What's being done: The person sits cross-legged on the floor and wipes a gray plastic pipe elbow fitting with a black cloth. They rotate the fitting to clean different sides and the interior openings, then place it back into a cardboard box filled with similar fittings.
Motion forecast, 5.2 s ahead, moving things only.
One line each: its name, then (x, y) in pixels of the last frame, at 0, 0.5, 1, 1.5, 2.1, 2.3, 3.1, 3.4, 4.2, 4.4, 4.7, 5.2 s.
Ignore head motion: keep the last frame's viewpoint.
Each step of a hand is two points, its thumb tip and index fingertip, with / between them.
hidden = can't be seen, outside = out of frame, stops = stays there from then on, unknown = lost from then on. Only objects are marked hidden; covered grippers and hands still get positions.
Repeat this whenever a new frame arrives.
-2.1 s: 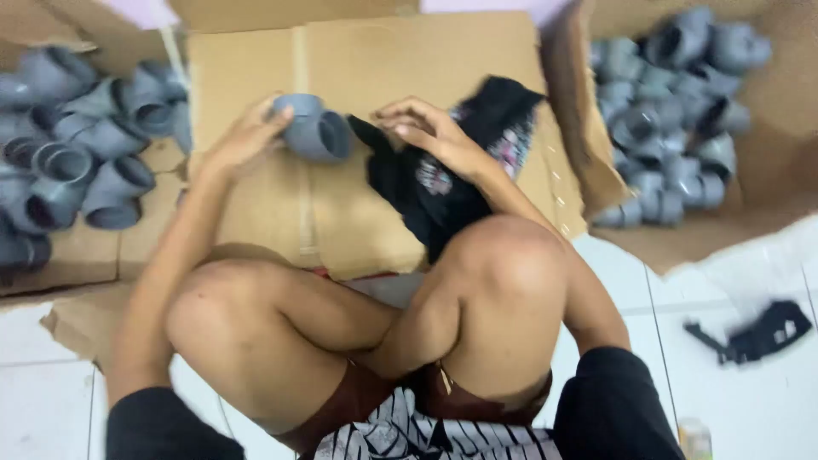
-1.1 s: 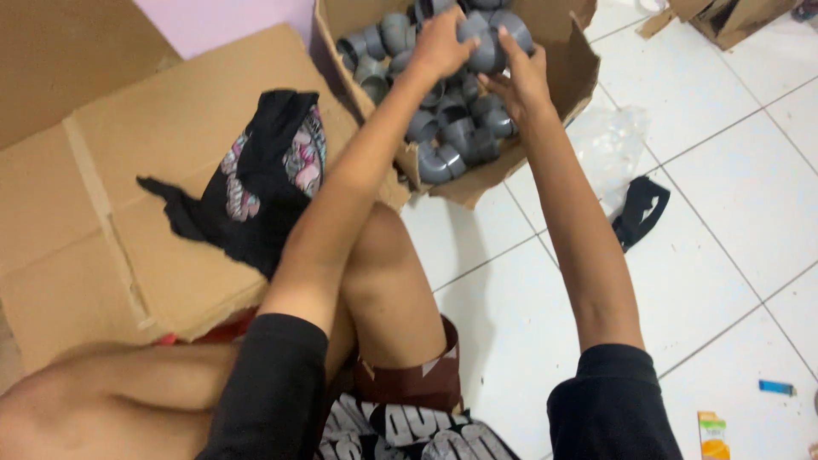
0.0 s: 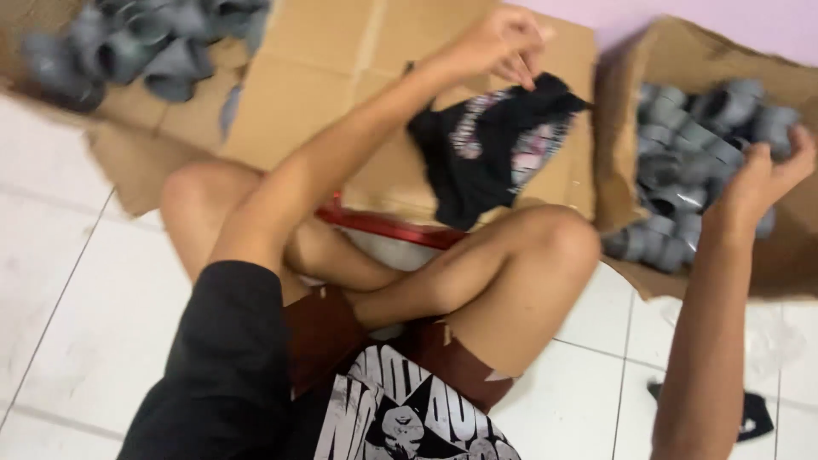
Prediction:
gray plastic pipe elbow: (176, 69) (189, 69) (214, 53) (201, 4) (378, 36) (390, 58) (402, 9) (399, 7) (399, 18) (407, 16) (406, 20) (402, 23)
black cloth with printed graphic: (496, 147) (496, 147) (496, 147) (496, 147) (495, 128) (493, 90) (520, 76) (490, 81) (505, 91) (515, 93) (504, 94) (495, 69)
left hand: (549, 31)/(538, 53) (224, 50)/(220, 46) (235, 71)/(201, 68) (236, 47)/(192, 14) (397, 88)/(352, 55) (407, 104)/(364, 72) (415, 67)/(417, 7) (416, 60)/outside (417, 70)/(419, 10) (420, 73)/(425, 9) (420, 74)/(423, 12) (420, 75)/(420, 13)
right hand: (753, 151)/(794, 131) (296, 57)/(291, 53) (235, 72)/(236, 67) (239, 31)/(250, 35) (438, 100)/(450, 90) (481, 29)/(489, 18) (587, 3)/outside (491, 34)/(490, 24) (447, 84)/(445, 87) (466, 78)/(455, 66) (468, 71)/(461, 69) (455, 42)/(431, 30)

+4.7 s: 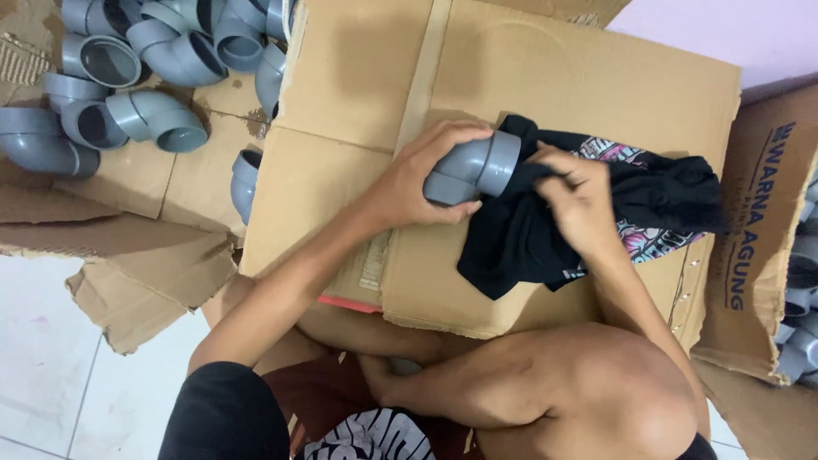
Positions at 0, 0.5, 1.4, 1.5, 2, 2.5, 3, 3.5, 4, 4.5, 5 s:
gray plastic pipe elbow: (472, 167) (466, 167) (452, 170) (465, 171) (468, 165) (468, 176) (470, 181) (461, 176) (471, 178) (479, 190) (478, 172)
black cloth with printed graphic: (582, 208) (582, 207) (582, 207) (583, 208) (585, 209) (585, 208) (588, 216) (585, 211) (584, 226) (582, 224) (590, 229)
left hand: (480, 210)/(491, 136) (480, 208)/(485, 132) (478, 209)/(483, 131) (479, 210)/(484, 132) (478, 207)/(481, 129) (478, 218)/(487, 144) (477, 221)/(490, 150) (474, 214)/(482, 145) (482, 219)/(494, 147) (486, 236)/(497, 163) (480, 228)/(473, 131)
right hand: (536, 179)/(528, 180) (530, 170)/(498, 150) (527, 183)/(484, 181) (541, 172)/(495, 159) (535, 170)/(515, 159) (520, 194)/(496, 203) (517, 197)/(492, 196) (506, 200)/(493, 199) (521, 197)/(505, 169) (487, 226)/(473, 206) (492, 204)/(500, 191)

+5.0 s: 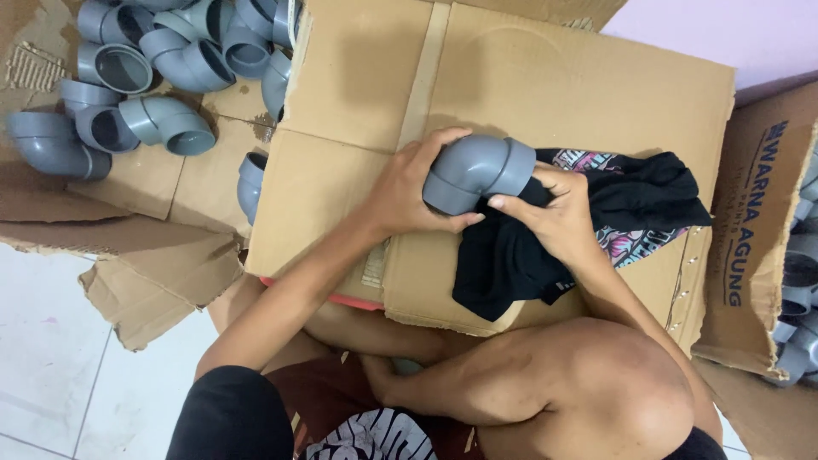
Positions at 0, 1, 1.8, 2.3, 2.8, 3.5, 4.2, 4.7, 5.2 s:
gray plastic pipe elbow: (477, 169) (471, 160) (487, 170) (469, 157) (469, 153) (477, 154) (484, 172) (471, 156) (476, 157)
black cloth with printed graphic: (588, 224) (580, 220) (575, 221) (579, 211) (589, 213) (572, 220) stops
left hand: (479, 223)/(472, 129) (469, 213)/(461, 126) (478, 218)/(481, 136) (471, 202)/(463, 124) (471, 187)/(464, 123) (477, 198)/(466, 116) (480, 215)/(481, 135) (472, 198)/(467, 125) (478, 196)/(471, 117)
right hand: (492, 201)/(500, 187) (530, 175)/(511, 187) (521, 187)/(505, 166) (472, 213)/(488, 201) (480, 198)/(503, 182) (552, 167)/(536, 153) (509, 201)/(502, 178) (507, 202)/(511, 194) (524, 195)/(503, 162)

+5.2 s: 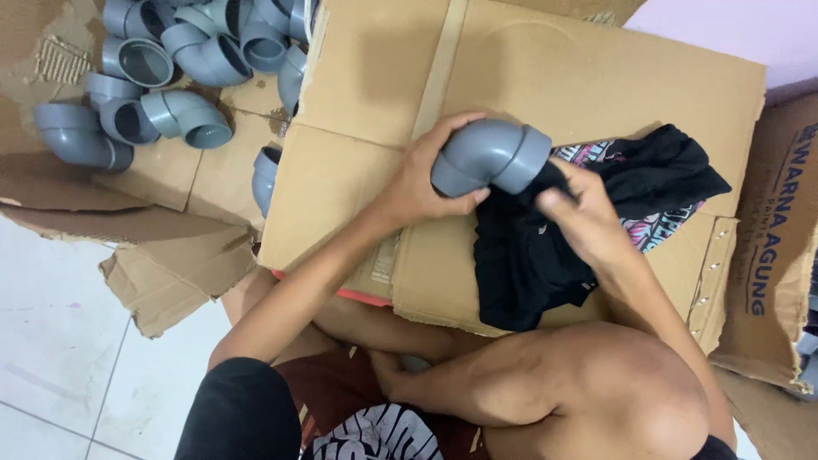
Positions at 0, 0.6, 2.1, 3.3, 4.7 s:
gray plastic pipe elbow: (489, 153) (494, 172) (496, 158) (486, 151) (504, 176)
black cloth with printed graphic: (588, 220) (589, 217) (590, 216) (593, 206) (601, 205)
left hand: (490, 193)/(485, 112) (487, 212)/(491, 128) (495, 195)/(492, 119) (486, 188)/(478, 109) (496, 217)/(501, 138)
right hand: (538, 193)/(517, 159) (543, 205)/(513, 168) (543, 177)/(525, 168) (510, 226)/(502, 160) (545, 203)/(524, 189)

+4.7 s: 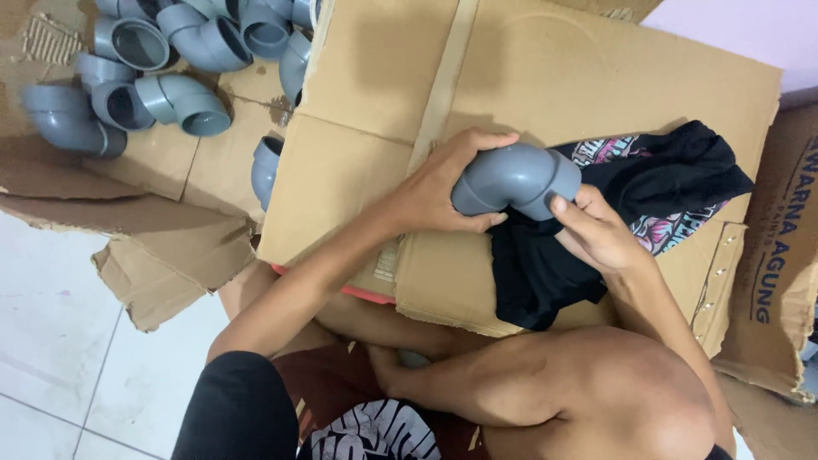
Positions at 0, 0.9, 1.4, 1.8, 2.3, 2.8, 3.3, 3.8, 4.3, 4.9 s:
gray plastic pipe elbow: (516, 176) (519, 174) (507, 152) (495, 153) (500, 170) stops
left hand: (506, 219)/(515, 137) (507, 217)/(511, 136) (510, 213)/(491, 103) (496, 178)/(490, 115) (505, 176)/(496, 139) (510, 171)/(494, 137) (506, 158)/(488, 139) (504, 159)/(482, 144) (506, 166)/(491, 142) (509, 162)/(493, 142)
right hand: (553, 204)/(532, 189) (577, 184)/(540, 173) (553, 178)/(551, 179) (518, 194)/(528, 187) (494, 211)/(495, 183) (489, 220)/(502, 176) (505, 201)/(518, 181) (503, 221)/(520, 204) (508, 227)/(501, 181) (504, 205)/(496, 180)

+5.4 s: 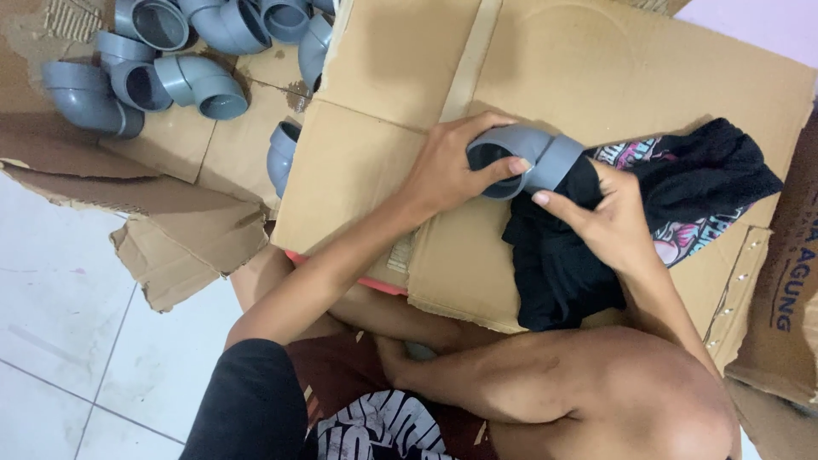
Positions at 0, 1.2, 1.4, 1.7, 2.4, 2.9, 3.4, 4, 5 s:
gray plastic pipe elbow: (524, 158) (512, 163) (502, 140) (499, 133) (499, 134) (504, 139) (497, 148) (506, 145) (503, 140)
black cloth with printed graphic: (636, 211) (639, 218) (639, 212) (631, 213) (629, 214) (633, 214) (619, 218) (626, 218) (629, 215)
left hand: (534, 162)/(521, 121) (534, 209)/(525, 136) (526, 171)/(506, 81) (523, 165)/(508, 76) (523, 160)/(508, 80) (523, 165)/(510, 76) (515, 160)/(524, 94) (525, 153)/(518, 87) (502, 123)/(504, 78)
right hand: (546, 200)/(551, 181) (545, 170)/(562, 183) (564, 168)/(569, 171) (496, 226)/(508, 193) (500, 211)/(501, 195) (515, 210)/(520, 187) (494, 244)/(480, 202) (478, 234)/(482, 186) (489, 234)/(506, 186)

